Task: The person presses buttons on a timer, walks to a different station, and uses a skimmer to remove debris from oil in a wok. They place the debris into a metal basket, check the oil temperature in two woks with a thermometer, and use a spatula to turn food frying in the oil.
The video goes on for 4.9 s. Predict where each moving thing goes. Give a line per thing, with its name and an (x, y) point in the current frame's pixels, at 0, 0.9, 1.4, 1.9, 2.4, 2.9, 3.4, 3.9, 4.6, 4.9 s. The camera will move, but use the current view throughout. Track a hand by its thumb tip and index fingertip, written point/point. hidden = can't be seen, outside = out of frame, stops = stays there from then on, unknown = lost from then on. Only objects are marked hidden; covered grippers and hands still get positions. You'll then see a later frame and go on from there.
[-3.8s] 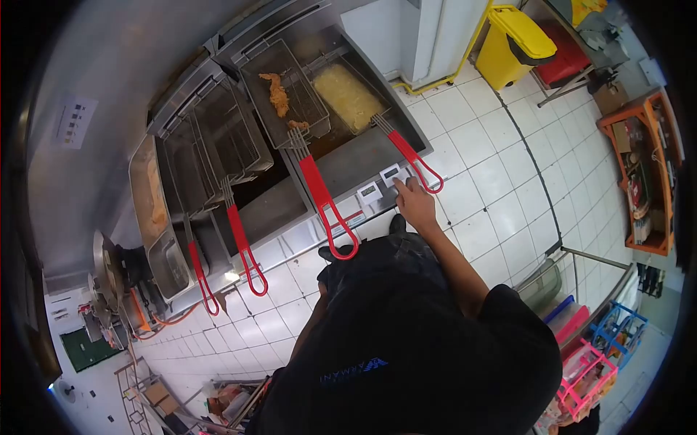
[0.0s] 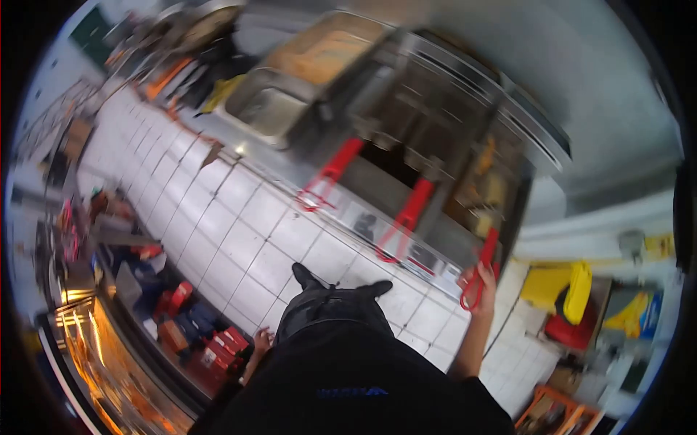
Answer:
small fine-mesh skimmer with metal handle: hidden hidden (157, 54) (157, 54) (157, 54) (157, 54) (159, 52) (151, 49) (147, 40) (146, 41)
left hand: (276, 335)/(271, 325) (259, 252)/(267, 251) (129, 291)/(130, 289) (134, 236)/(138, 238) (106, 146)/(109, 145) (109, 153)/(112, 155) (107, 113)/(108, 111) (122, 90)/(126, 91) (120, 82)/(125, 85) (135, 77)/(138, 80)
right hand: (485, 266)/(476, 252) (394, 172)/(405, 167) (179, 112)/(179, 108) (122, 125)/(124, 123) (135, 82)/(135, 79) (137, 73)/(138, 74) (141, 71)/(142, 73) (132, 69)/(134, 69) (127, 62)/(129, 62) (125, 63)/(129, 62)

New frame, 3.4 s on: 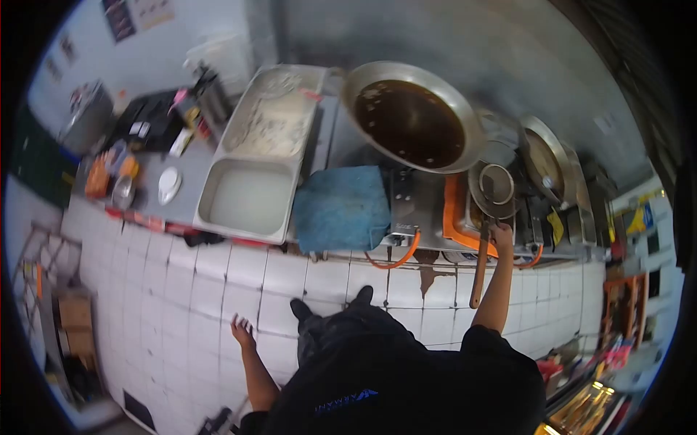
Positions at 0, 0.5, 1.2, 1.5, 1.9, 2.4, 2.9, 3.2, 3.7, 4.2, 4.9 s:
small fine-mesh skimmer with metal handle: (495, 185) (491, 181) (499, 166) (494, 166) (510, 179) (526, 169) (471, 113) (443, 79) (421, 104) (401, 140) (441, 125)
left hand: (242, 319)/(237, 313) (426, 269)/(428, 266) (483, 258)/(483, 257) (457, 234)/(456, 238) (468, 220)/(466, 227) (445, 202)/(441, 210) (401, 244)/(410, 250) (390, 252)/(402, 253) (366, 247)/(379, 247) (392, 233)/(404, 232) (443, 251)/(452, 233)
right hand: (491, 224)/(491, 226) (506, 226)/(504, 224) (517, 218)/(507, 216) (516, 220)/(505, 216) (522, 238)/(514, 233) (517, 242)/(513, 238) (516, 180)/(517, 171) (485, 121)/(485, 112) (473, 136)/(469, 129) (481, 161)/(471, 159) (508, 176)/(500, 171)

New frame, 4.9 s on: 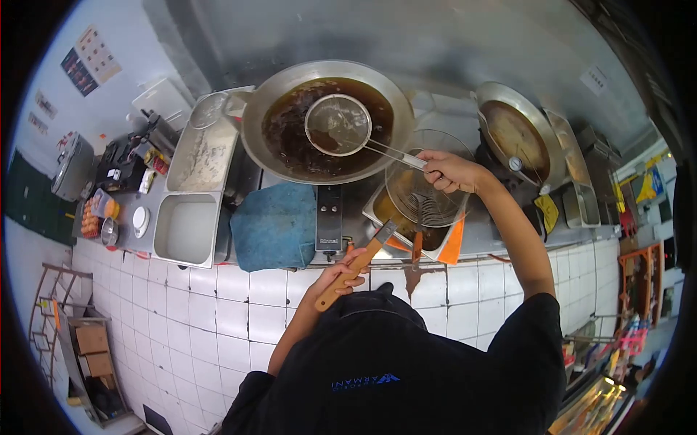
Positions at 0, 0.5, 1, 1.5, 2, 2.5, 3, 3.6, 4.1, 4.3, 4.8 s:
small fine-mesh skimmer with metal handle: (338, 125) (454, 159) (439, 175) (460, 154) (353, 71) (341, 108) (300, 154) (368, 113) (442, 176) stops
left hand: (350, 273)/(366, 250) (349, 281)/(362, 258) (352, 288)/(363, 265) (347, 288)/(360, 268) (347, 287)/(361, 271) (345, 285)/(360, 270) (345, 283)/(361, 269) (349, 288)/(357, 278) (350, 291)/(351, 282) (348, 292)/(349, 283) (352, 289)/(356, 278)
right hand: (426, 172)/(416, 167) (487, 238)/(488, 211) (477, 258)/(479, 229) (475, 243)/(479, 228) (422, 121)/(416, 102) (403, 123)/(390, 111) (391, 153)/(377, 150) (450, 175)/(444, 167) (475, 252)/(476, 227) (470, 256)/(473, 230) (469, 256)/(473, 231)

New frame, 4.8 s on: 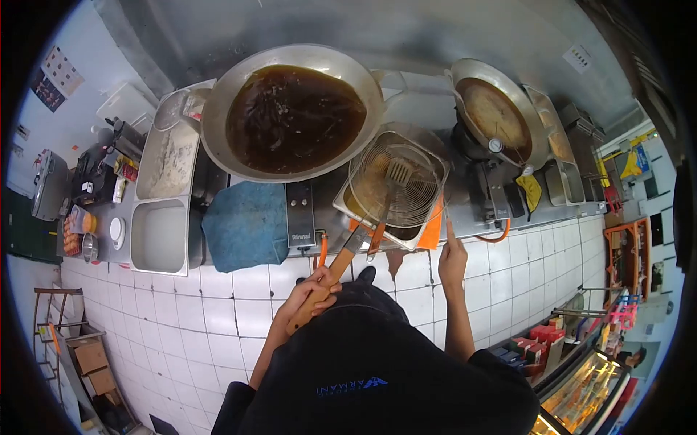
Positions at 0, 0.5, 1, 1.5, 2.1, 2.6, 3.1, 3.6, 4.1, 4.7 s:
small fine-mesh skimmer with metal handle: (419, 158) (429, 161) (435, 159) (428, 158) (410, 153) (326, 65) (303, 72) (258, 138) (262, 135) (407, 161)
large wire spider strainer with wooden handle: (394, 183) (405, 174) (408, 171) (405, 171) (391, 191) (387, 195) (387, 197) (384, 197) (388, 199) (393, 189)
slotted metal spatula with wooden handle: (393, 187) (398, 186) (406, 183) (390, 186) (374, 203) (373, 210) (374, 219) (374, 219) (375, 217) (373, 214)
left hand: (325, 290)/(328, 279) (369, 251)/(368, 227) (378, 240)/(378, 220) (368, 236)/(356, 228) (344, 251)/(350, 267) (340, 256)/(348, 263) (334, 262)/(339, 275) (335, 262)/(343, 273) (331, 260)/(340, 274) (329, 261)/(338, 279)
right hand: (449, 245)/(452, 219) (449, 244)/(454, 220) (452, 245)/(458, 221) (450, 238)/(453, 213) (449, 244)/(451, 221) (400, 128)/(400, 111) (365, 90)/(360, 82) (336, 140)/(325, 135) (368, 159)/(354, 155) (458, 250)/(458, 222)

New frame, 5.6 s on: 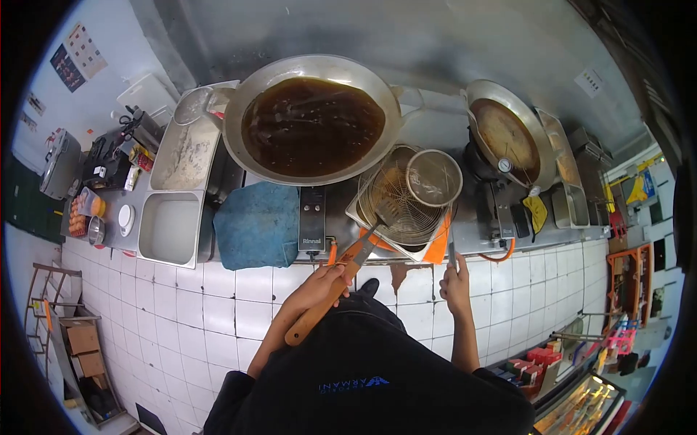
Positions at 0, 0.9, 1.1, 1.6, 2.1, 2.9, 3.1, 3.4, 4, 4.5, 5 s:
small fine-mesh skimmer with metal handle: (433, 178) (352, 68) (327, 100) (275, 153) (326, 125) (424, 182) (423, 186) (434, 182) (312, 69) (308, 66) (305, 138)
right hand: (450, 266)/(452, 252) (397, 113)/(398, 101) (385, 122)/(378, 111) (369, 157)/(356, 156) (424, 187)/(412, 181) (462, 274)/(464, 248) (460, 274)/(463, 250) (455, 270)/(458, 255) (397, 108)/(399, 102) (381, 78)/(377, 73) (390, 125)/(391, 131)

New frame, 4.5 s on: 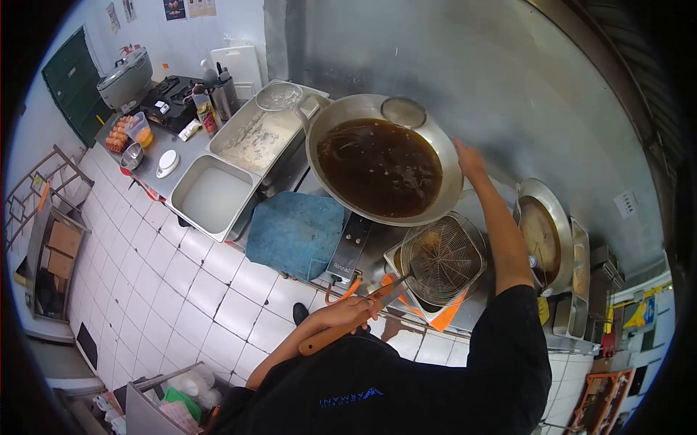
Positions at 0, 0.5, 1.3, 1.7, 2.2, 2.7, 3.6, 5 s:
small fine-mesh skimmer with metal handle: (403, 113) (379, 176) (449, 180) (452, 261) (464, 251) (477, 243) (392, 105) (464, 190)
right hand: (459, 150)/(457, 144) (454, 195)/(452, 200) (504, 260)/(497, 261) (473, 340)/(482, 316) (465, 340)/(475, 320) (468, 322)/(465, 319) (446, 144)/(445, 139) (504, 277)/(496, 275)

